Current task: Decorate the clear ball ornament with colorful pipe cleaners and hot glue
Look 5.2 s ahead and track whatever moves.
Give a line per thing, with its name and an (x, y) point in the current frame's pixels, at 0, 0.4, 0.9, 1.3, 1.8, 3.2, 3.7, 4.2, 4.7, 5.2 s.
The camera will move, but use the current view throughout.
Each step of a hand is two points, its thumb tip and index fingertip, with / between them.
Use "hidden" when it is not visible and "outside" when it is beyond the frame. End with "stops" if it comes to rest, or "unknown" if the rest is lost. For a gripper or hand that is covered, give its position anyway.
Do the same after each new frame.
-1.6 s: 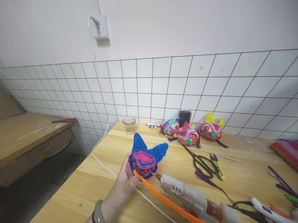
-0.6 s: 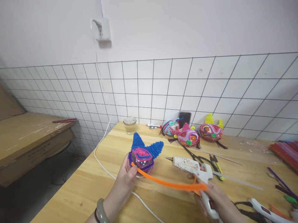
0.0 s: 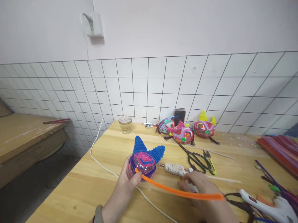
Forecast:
clear ball ornament with blue ears: (144, 163) (155, 175) (159, 179) (161, 181) stops
orange pipe cleaner: (177, 193) (195, 216) (196, 205) (191, 197) (191, 199) (193, 204) (192, 207) stops
left hand: (140, 170)/(139, 156) (155, 182)/(150, 165) (159, 186)/(154, 169) (162, 188)/(156, 170) (160, 187)/(156, 170) (165, 203)/(157, 171) (165, 196)/(156, 172) stops

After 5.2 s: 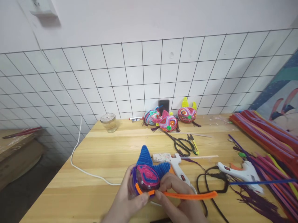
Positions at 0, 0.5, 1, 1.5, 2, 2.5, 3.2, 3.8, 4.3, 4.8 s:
orange pipe cleaner: (177, 196) (176, 196) (176, 196) (176, 198) (176, 205) (175, 205) (171, 191) (169, 191) (166, 190) (169, 191)
left hand: (148, 192)/(142, 167) (147, 190)/(141, 167) (149, 199)/(139, 165) (151, 197)/(142, 166) (153, 192)/(143, 166) (150, 189)/(142, 167) (147, 186)/(141, 167) (145, 185)/(142, 166) (145, 184)/(140, 165) (148, 186)/(141, 164)
right hand: (158, 191)/(161, 200) (159, 191)/(160, 200) (158, 190)/(160, 199) (158, 191)/(161, 199) (158, 194)/(159, 202) (158, 195)/(157, 200) (159, 189)/(157, 197) (162, 189)/(161, 196) (160, 191)/(157, 194) (158, 190)/(156, 195)

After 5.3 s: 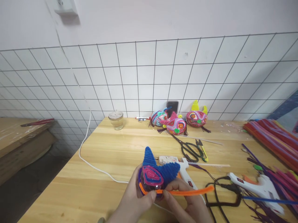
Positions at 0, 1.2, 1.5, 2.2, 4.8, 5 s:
clear ball ornament with blue ears: (152, 177) (142, 167) (136, 163) (130, 159) (135, 161) (135, 161)
orange pipe cleaner: (175, 193) (160, 173) (151, 165) (143, 158) (147, 157) (146, 156)
left hand: (156, 190)/(150, 166) (145, 176)/(137, 159) (138, 169)/(131, 155) (130, 164)/(126, 152) (134, 165)/(136, 156) (134, 164)/(136, 155)
right hand: (164, 191)/(164, 199) (181, 167)/(179, 169) (183, 172)/(192, 184) (181, 175)/(190, 180) unknown

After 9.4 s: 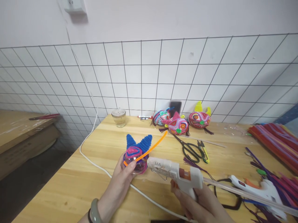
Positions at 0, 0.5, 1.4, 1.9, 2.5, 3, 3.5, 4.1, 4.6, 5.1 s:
clear ball ornament with blue ears: (136, 156) (135, 156) (130, 154) (143, 165) (151, 177) (151, 177) (152, 176) (153, 173) stops
orange pipe cleaner: (147, 153) (146, 153) (141, 148) (163, 173) (176, 187) (176, 187) (174, 186) (171, 184) stops
worn white hot glue gun: (179, 174) (180, 173) (180, 167) (181, 164) stops
left hand: (135, 159)/(137, 150) (134, 158)/(136, 150) (130, 156)/(132, 147) (147, 175)/(138, 154) (155, 187)/(143, 159) (157, 194)/(147, 159) (156, 193)/(149, 161) (151, 185)/(150, 158) (155, 189)/(149, 158) (159, 194)/(146, 162)

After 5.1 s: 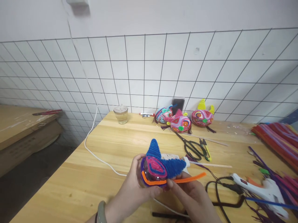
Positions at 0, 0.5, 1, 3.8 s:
left hand: (162, 189)/(149, 158) (161, 189)/(150, 155) (164, 190)/(144, 150) (165, 191)/(138, 149)
right hand: (167, 178)/(160, 178) (166, 180)/(160, 179) (166, 181)/(158, 179) (164, 184)/(156, 179)

